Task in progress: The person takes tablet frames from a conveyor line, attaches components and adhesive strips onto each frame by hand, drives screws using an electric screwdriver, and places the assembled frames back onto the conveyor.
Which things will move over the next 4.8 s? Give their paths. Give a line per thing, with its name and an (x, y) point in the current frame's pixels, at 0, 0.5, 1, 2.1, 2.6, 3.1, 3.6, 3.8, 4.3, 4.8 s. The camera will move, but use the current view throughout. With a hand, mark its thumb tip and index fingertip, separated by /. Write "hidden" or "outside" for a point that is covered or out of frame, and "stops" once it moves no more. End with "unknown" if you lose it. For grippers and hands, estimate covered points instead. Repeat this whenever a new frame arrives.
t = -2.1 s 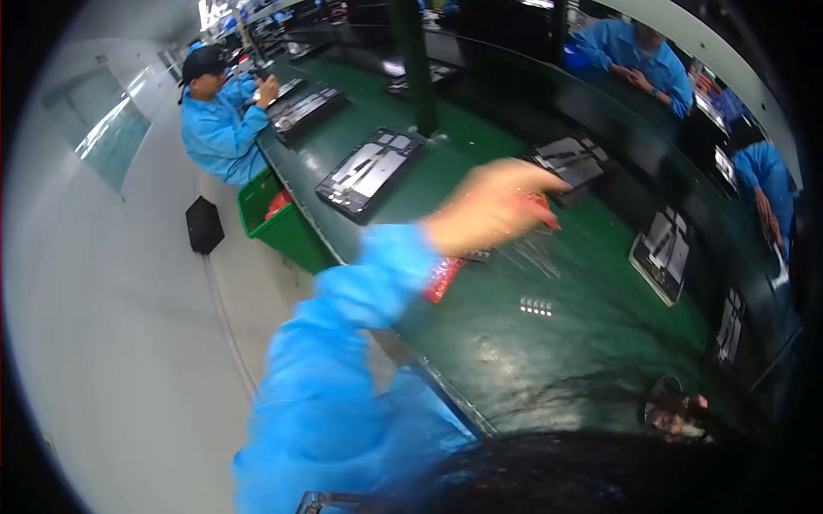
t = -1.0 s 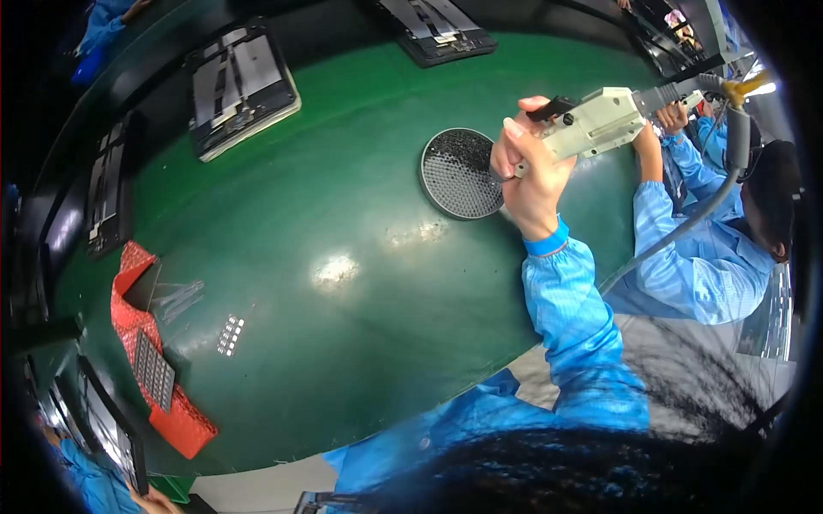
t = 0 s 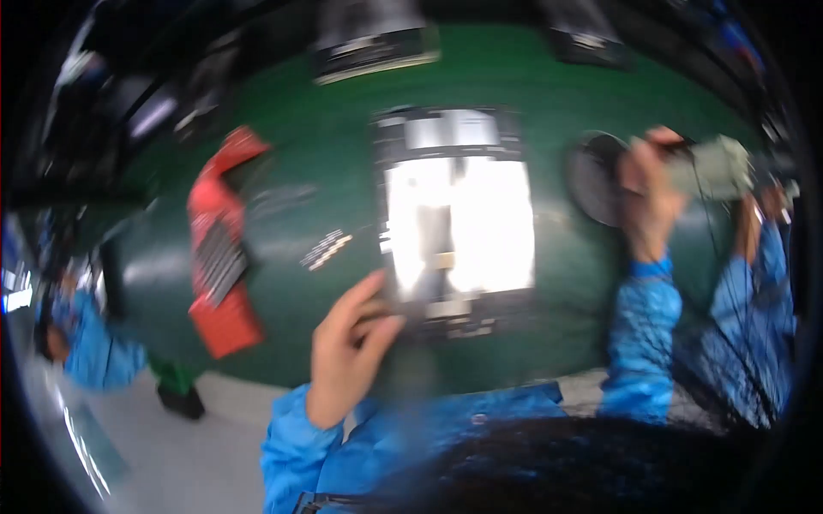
pale green electric screwdriver: (705, 170) (721, 252) (665, 259) (549, 268) (418, 283) (405, 276) (411, 269) (408, 265) (432, 253) (740, 226)
strip of small circuit components: (327, 249) (327, 250) (323, 241) (309, 236) stops
left hand: (398, 326)/(378, 280) (331, 261)/(317, 243) (330, 256)/(323, 245) (388, 298)/(390, 278) (388, 301)/(371, 268) (388, 303)/(373, 269) (387, 301)/(374, 269) (385, 301)/(372, 269) (388, 299)/(371, 270) (398, 299)/(380, 260)
right hand: (638, 146)/(651, 133) (644, 210)/(657, 166) (524, 215)/(544, 144) (423, 238)/(430, 184) (345, 267)/(354, 224) (347, 257)/(353, 218) (339, 260)/(355, 226) (340, 261)/(355, 237) (333, 267)/(339, 242) (675, 178)/(691, 153)

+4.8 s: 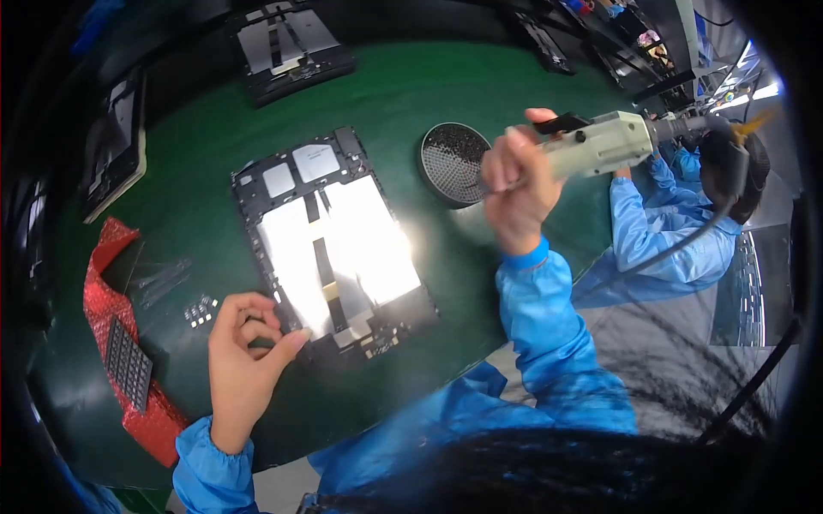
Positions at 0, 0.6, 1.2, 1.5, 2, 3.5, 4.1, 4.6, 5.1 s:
black tablet frame with silver panels: (332, 247) (332, 247) (332, 247) (332, 247) (332, 247) (342, 216) (322, 36) stops
black tablet frame with silver panels: (289, 51) (289, 51) (289, 51) (289, 51) (289, 51) (289, 51) (179, 89) (188, 84) (284, 210)
pale green electric screwdriver: (597, 146) (568, 126) (429, 242) (305, 334) (274, 340) (613, 133) (594, 129) (579, 127) (576, 124)
left hand: (301, 338)/(271, 307) (307, 332)/(276, 303) (279, 333)/(260, 313) (271, 336)/(256, 316) (266, 338)/(254, 317) (265, 306)/(262, 254) (187, 145)/(143, 100) (150, 108)/(162, 108) (252, 311)/(223, 286)
right hand: (519, 133)/(529, 107) (500, 122)/(511, 110) (362, 252)/(373, 191) (270, 323)/(254, 288) (257, 329)/(243, 290) (559, 115)/(563, 98) (534, 120)/(544, 104) (521, 122)/(531, 106) (517, 119)/(528, 103)

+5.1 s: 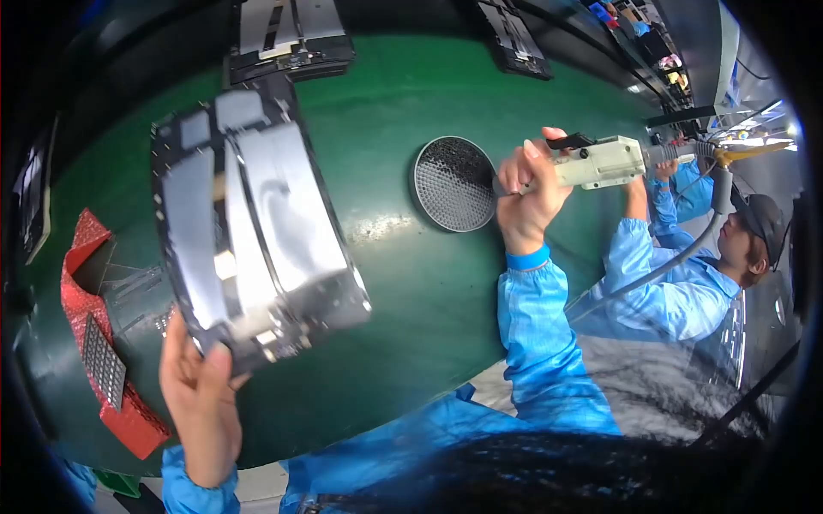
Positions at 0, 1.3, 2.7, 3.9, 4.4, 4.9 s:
black tablet frame with silver panels: (257, 225) (309, 245) stops
pale green electric screwdriver: (597, 163) (637, 183) (656, 184) (607, 174) (599, 171) (586, 178)
round perforated screw tray: (455, 184) (463, 186) (478, 174) (453, 169) stops
left hand: (217, 345)/(191, 303) (470, 200)/(470, 184) (491, 228)/(497, 119) (432, 213)/(504, 135) (173, 337)/(144, 281) (203, 384)/(172, 343)
right hand: (532, 146)/(546, 128) (579, 163)/(591, 138) (607, 153)/(613, 136) (536, 166)/(543, 139) (530, 165)/(536, 143) (512, 175)/(524, 157)

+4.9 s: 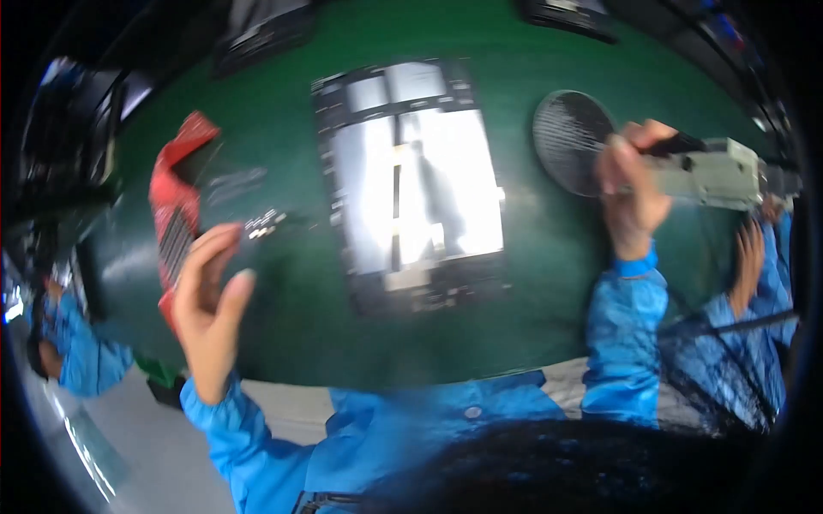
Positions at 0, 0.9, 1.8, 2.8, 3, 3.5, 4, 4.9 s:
pale green electric screwdriver: (701, 173) (601, 271) (354, 268) (290, 246) (316, 222) (287, 236) (692, 245) (660, 159)
strip of small circuit components: (264, 225) (236, 235) hidden (255, 237) stops
left hand: (246, 280)/(230, 237) (250, 236)/(238, 221) (307, 269)/(291, 241) (306, 275)/(291, 244) (310, 274)/(293, 244) (305, 279)/(291, 244) (309, 272)/(288, 244) (316, 265)/(296, 236)
right hand: (621, 145)/(637, 129) (441, 209)/(457, 131) (273, 228)/(285, 157) (248, 234)/(260, 202) (257, 231)/(277, 204) (240, 244)/(243, 222) (461, 173)/(505, 98) (567, 127)/(585, 108)

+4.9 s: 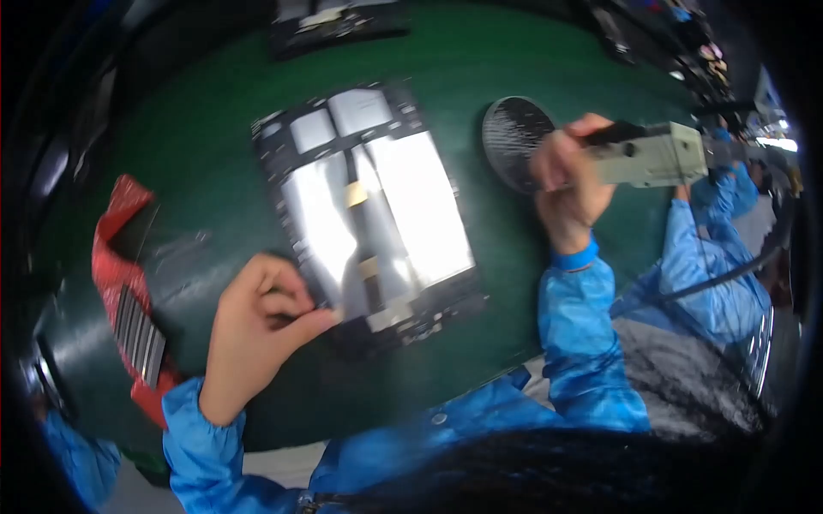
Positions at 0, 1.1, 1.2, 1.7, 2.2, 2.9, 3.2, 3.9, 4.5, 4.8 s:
black tablet frame with silver panels: (366, 218) (366, 218) (366, 218) (366, 218) (366, 227) outside (356, 3) stops
black tablet frame with silver panels: (337, 22) (337, 22) (337, 22) (337, 22) (337, 22) (337, 22) (250, 22) (212, 56) (363, 196) (360, 204)
pale green electric screwdriver: (643, 157) (384, 388) (397, 379) (385, 371) (398, 300) (700, 179) (697, 173) (661, 164) (659, 170) (691, 224)
left hand: (329, 319)/(298, 292) (308, 318)/(290, 296) (308, 317)/(291, 295) (310, 317)/(295, 300) (364, 379)/(290, 322) outside (229, 97)/(175, 40) (152, 110)/(177, 97) (346, 336)/(302, 276) (237, 335)/(204, 300)
right hand: (563, 140)/(575, 121) (309, 330)/(315, 282) (313, 321)/(320, 272) (275, 336)/(281, 327) (285, 372)/(272, 284) (634, 150)/(627, 114) (639, 150)/(632, 114) (592, 151)/(601, 122) (583, 158)/(589, 132) (626, 192)/(625, 136)

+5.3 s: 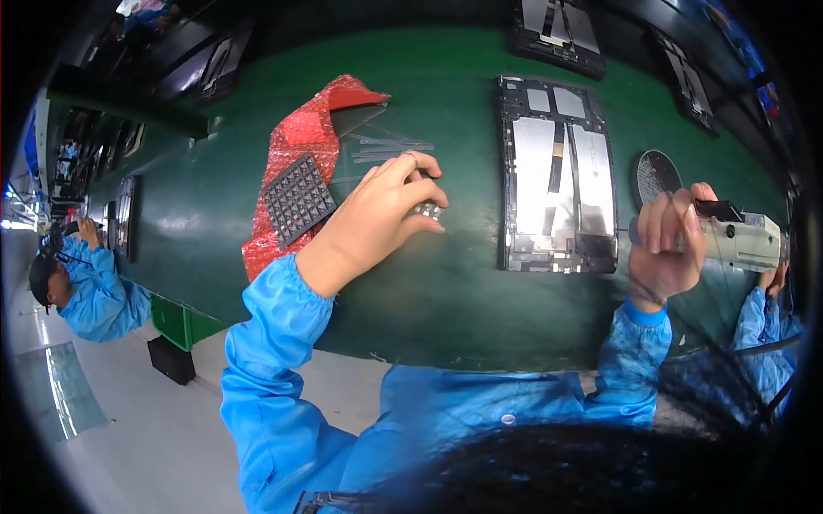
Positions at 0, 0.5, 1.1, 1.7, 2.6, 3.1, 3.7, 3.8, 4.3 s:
pale green electric screwdriver: (739, 242) (733, 237) (706, 202) (691, 199) (640, 188) (620, 188) (620, 191) (619, 193) (641, 195)
strip of small circuit components: (428, 209) (417, 194) (410, 196) stops
left hand: (432, 227)/(437, 199) (432, 201)/(424, 188) (516, 217)/(522, 204) (509, 213)/(515, 202) (507, 223)/(494, 199) (502, 225)/(493, 202) (501, 225)/(493, 205) (501, 225)/(493, 205) (498, 227)/(500, 202)
right hand: (693, 220)/(694, 175) (690, 218)/(690, 178) (632, 174)/(625, 138) (620, 180)/(612, 138) (554, 178)/(553, 153) (541, 176)/(544, 151) (540, 180)/(548, 159) (541, 180)/(546, 159) (575, 188)/(578, 158)

